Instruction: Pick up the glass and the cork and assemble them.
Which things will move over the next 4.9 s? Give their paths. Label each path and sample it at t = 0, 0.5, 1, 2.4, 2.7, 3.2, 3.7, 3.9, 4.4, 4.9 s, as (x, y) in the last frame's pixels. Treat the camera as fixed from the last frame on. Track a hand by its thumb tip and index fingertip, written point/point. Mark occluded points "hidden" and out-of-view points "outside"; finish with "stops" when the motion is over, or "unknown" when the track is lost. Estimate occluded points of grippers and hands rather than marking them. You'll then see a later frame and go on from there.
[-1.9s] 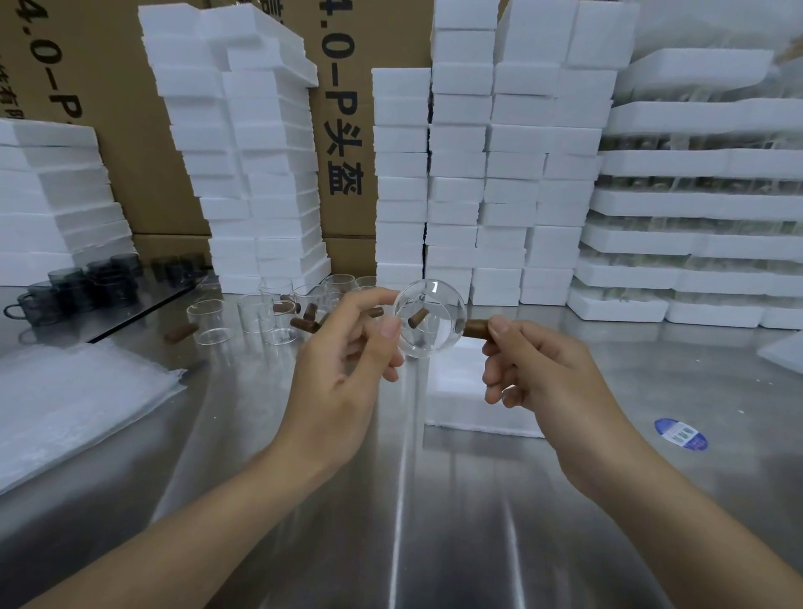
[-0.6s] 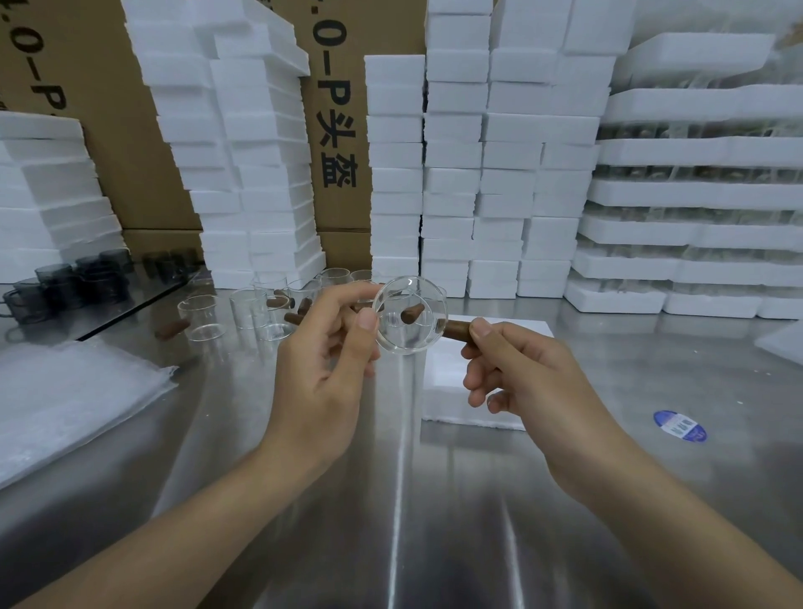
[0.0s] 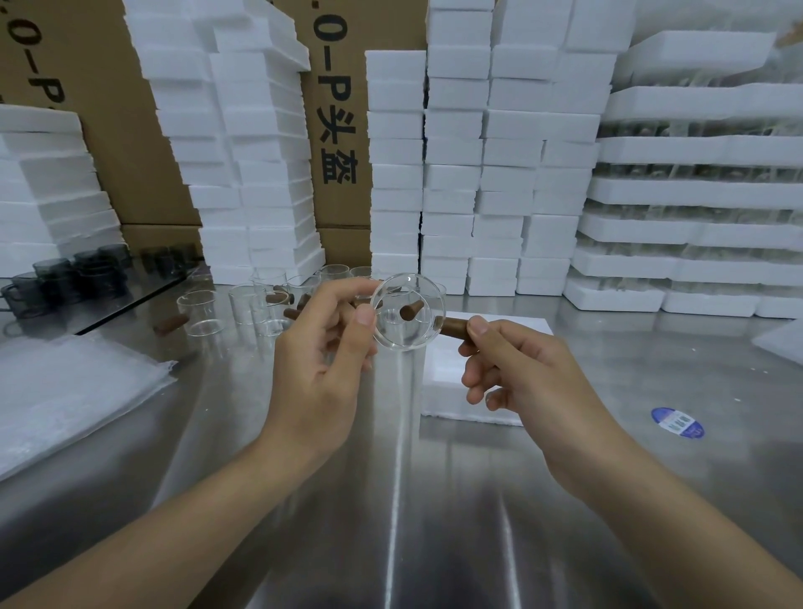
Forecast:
clear glass cup with wooden handle: (409, 311) (414, 317) (413, 316) (443, 333) (441, 327) (446, 332) (426, 346) (425, 365) (468, 314) (466, 307)
bubble wrap bag: (65, 393) (65, 393) (65, 393) (65, 393) (65, 393) (65, 393) (65, 393) (65, 393) (65, 393) outside
left hand: (366, 305)/(380, 289) (377, 310)/(387, 284) (433, 351)/(397, 263) (430, 369)/(412, 279) (432, 366)/(419, 296) (444, 370)/(424, 288) (429, 382)/(413, 309) (422, 399)/(414, 325) (162, 327)/(150, 313) (138, 348)/(108, 353)
right hand: (475, 320)/(458, 358) (477, 322)/(459, 352) (471, 335)/(472, 292) (454, 367)/(459, 293) (449, 365)/(469, 276) (440, 373)/(452, 299) (445, 384)/(450, 363) (449, 394)/(461, 404) (493, 337)/(476, 355) (492, 330)/(472, 338)

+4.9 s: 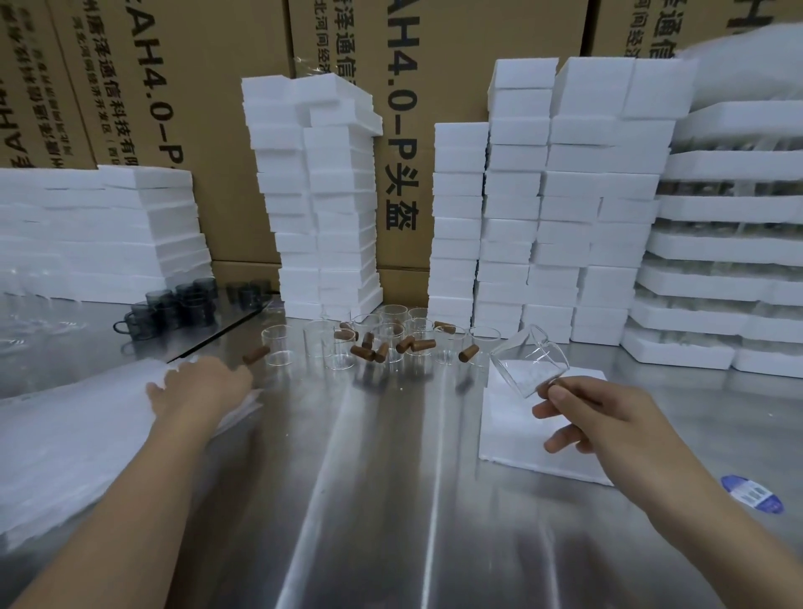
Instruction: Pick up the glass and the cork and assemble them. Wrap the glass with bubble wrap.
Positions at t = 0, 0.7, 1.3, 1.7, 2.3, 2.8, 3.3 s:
clear glass cup with wooden handle: (528, 362) (530, 360) (517, 381) (527, 375) (475, 394) (467, 408) (481, 406)
bubble wrap bag: (107, 429) (117, 418) (356, 423) (358, 424) (354, 418) (387, 398) (421, 385)
left hand: (233, 375)/(207, 377) (176, 351)/(168, 316) (459, 444)/(448, 398) (441, 446)/(431, 436) (430, 438)/(413, 450) (435, 396)/(427, 408) (473, 430)/(464, 434)
right hand: (552, 385)/(534, 391) (556, 384)/(538, 396) (544, 405)/(530, 412) (550, 402)/(536, 404) (494, 426)/(484, 429) (484, 432)/(472, 440) (484, 436)/(475, 453)

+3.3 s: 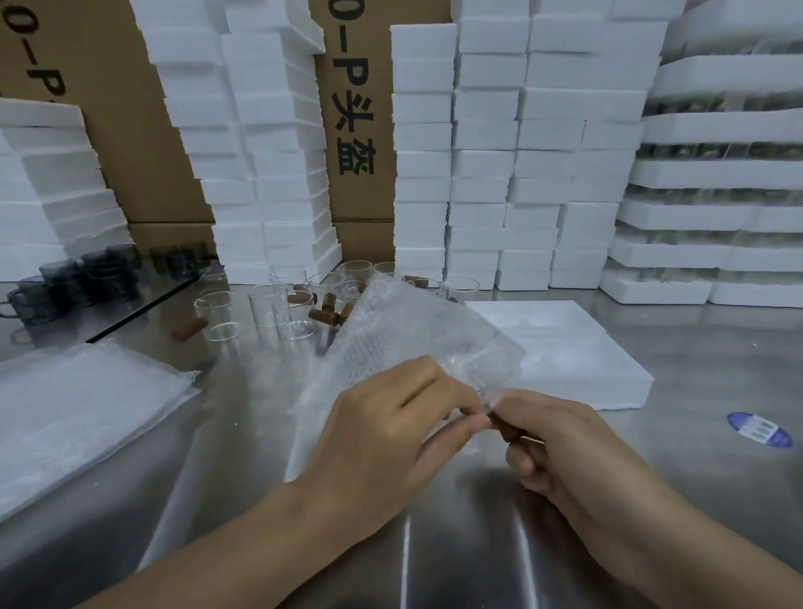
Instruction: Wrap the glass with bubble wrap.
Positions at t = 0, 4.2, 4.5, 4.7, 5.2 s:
clear glass cup with wooden handle: (477, 367) (464, 364) (439, 361) (429, 351) (449, 382)
bubble wrap bag: (408, 349) (511, 424) (472, 389) (455, 378) (471, 411)
left hand: (473, 399)/(460, 404) (464, 382)/(439, 348) (431, 343)/(444, 343) (413, 331)/(428, 328) (443, 355)/(456, 357)

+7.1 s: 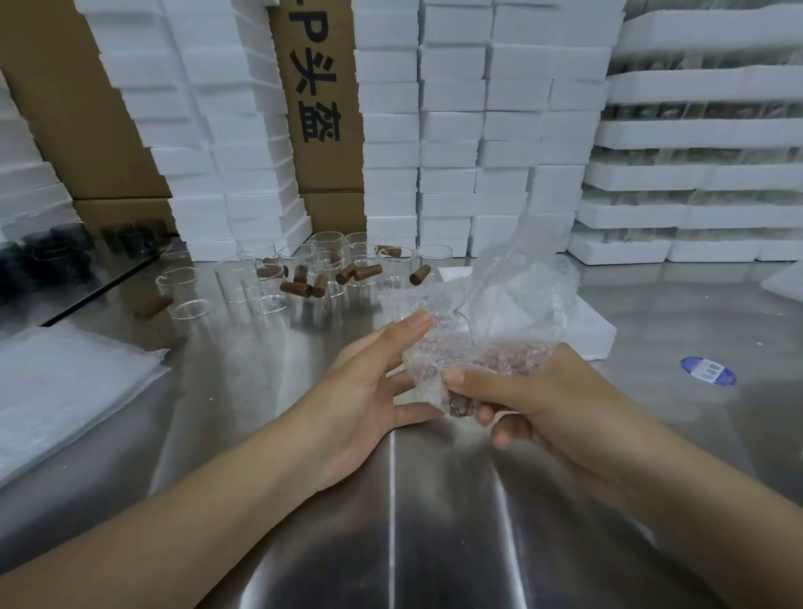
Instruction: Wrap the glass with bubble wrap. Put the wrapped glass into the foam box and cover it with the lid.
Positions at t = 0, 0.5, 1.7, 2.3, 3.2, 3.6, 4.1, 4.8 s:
clear glass cup with wooden handle: (445, 345) (440, 343) (436, 357) (443, 364) (389, 295) (418, 309) (439, 347) (431, 345)
bubble wrap bag: (483, 329) (463, 324) (436, 374) (443, 380) (391, 296) (422, 311) (441, 348) (436, 346)
white foam box base: (577, 333) (577, 333) (577, 333) (577, 333) (506, 351) (461, 382) (471, 389) (475, 385)
left hand: (427, 324)/(442, 330) (422, 319)/(445, 329) (431, 321)/(460, 340) (443, 327)/(465, 345) (390, 311)/(388, 285) (428, 348)/(403, 293) (440, 380)/(434, 321) (451, 368)/(434, 308)
right hand: (445, 384)/(446, 374) (466, 361)/(488, 280) (480, 344)/(468, 385) (469, 372)/(443, 371) (525, 368)/(510, 348) (465, 401)/(478, 365) (501, 350)/(512, 346) (528, 317)/(509, 316)

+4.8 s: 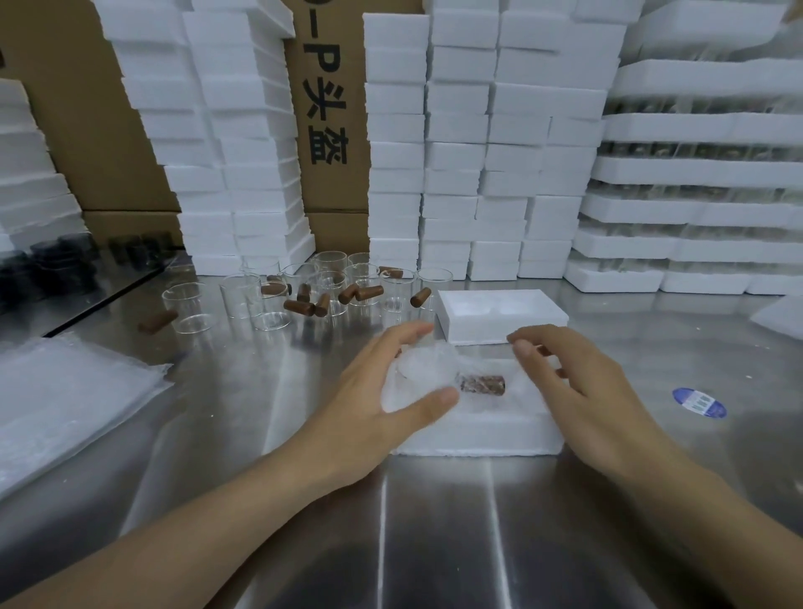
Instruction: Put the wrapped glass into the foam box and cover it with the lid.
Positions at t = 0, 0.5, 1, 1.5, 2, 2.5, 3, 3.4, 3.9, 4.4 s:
white foam box lid: (501, 314) (501, 314) (501, 314) (493, 302) (550, 240) (484, 312) (476, 341) (479, 350) (483, 354) (484, 356)
left hand: (450, 393)/(435, 333) (442, 396)/(429, 348) (456, 422)/(429, 330) (448, 415)/(421, 326) (426, 358)/(409, 301) (441, 387)/(375, 271) (433, 388)/(406, 315) (421, 412)/(401, 334) (423, 415)/(404, 333) (373, 360)/(377, 341)
right hand: (525, 346)/(507, 343) (515, 355)/(491, 371) (544, 327)/(535, 317) (498, 342)/(496, 304) (602, 268)/(586, 284) (558, 343)/(529, 325) (553, 312)/(550, 345) (547, 330)/(553, 355) (544, 347)/(546, 353) (537, 350)/(518, 311)

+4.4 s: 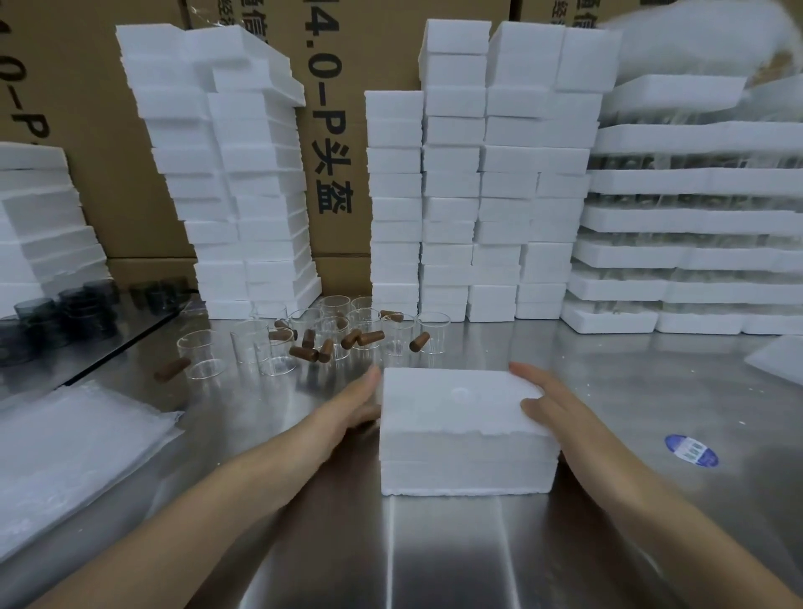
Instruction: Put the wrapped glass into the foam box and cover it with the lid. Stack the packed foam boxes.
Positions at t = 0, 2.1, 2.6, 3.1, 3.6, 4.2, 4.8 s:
white foam box base: (469, 467) hidden hidden hidden (397, 74) stops
white foam box lid: (467, 414) hidden hidden hidden hidden (398, 41) (398, 41)

